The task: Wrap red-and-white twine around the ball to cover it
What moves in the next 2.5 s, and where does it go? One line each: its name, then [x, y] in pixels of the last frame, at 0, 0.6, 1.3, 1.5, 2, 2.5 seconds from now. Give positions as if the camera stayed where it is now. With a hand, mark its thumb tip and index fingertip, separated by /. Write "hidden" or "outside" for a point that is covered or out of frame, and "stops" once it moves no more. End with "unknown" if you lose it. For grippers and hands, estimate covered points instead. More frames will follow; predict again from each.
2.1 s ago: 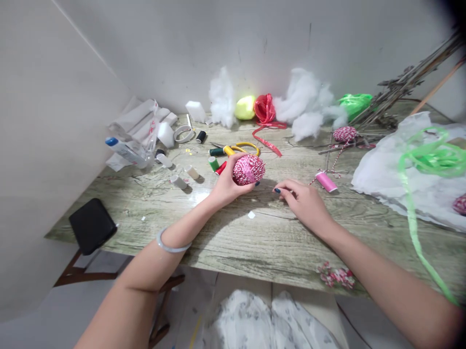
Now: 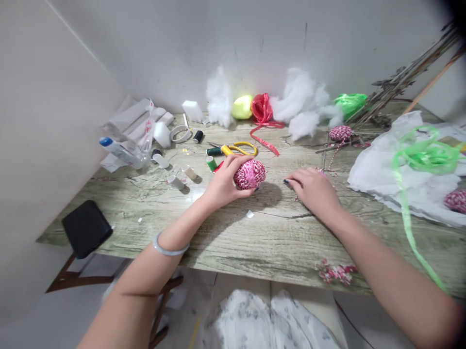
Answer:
right hand: [288, 181]/[285, 183] [287, 182]/[285, 183] [287, 183]/[284, 184] [287, 182]/[284, 183] [268, 199]/[255, 182] [272, 199]/[257, 188]

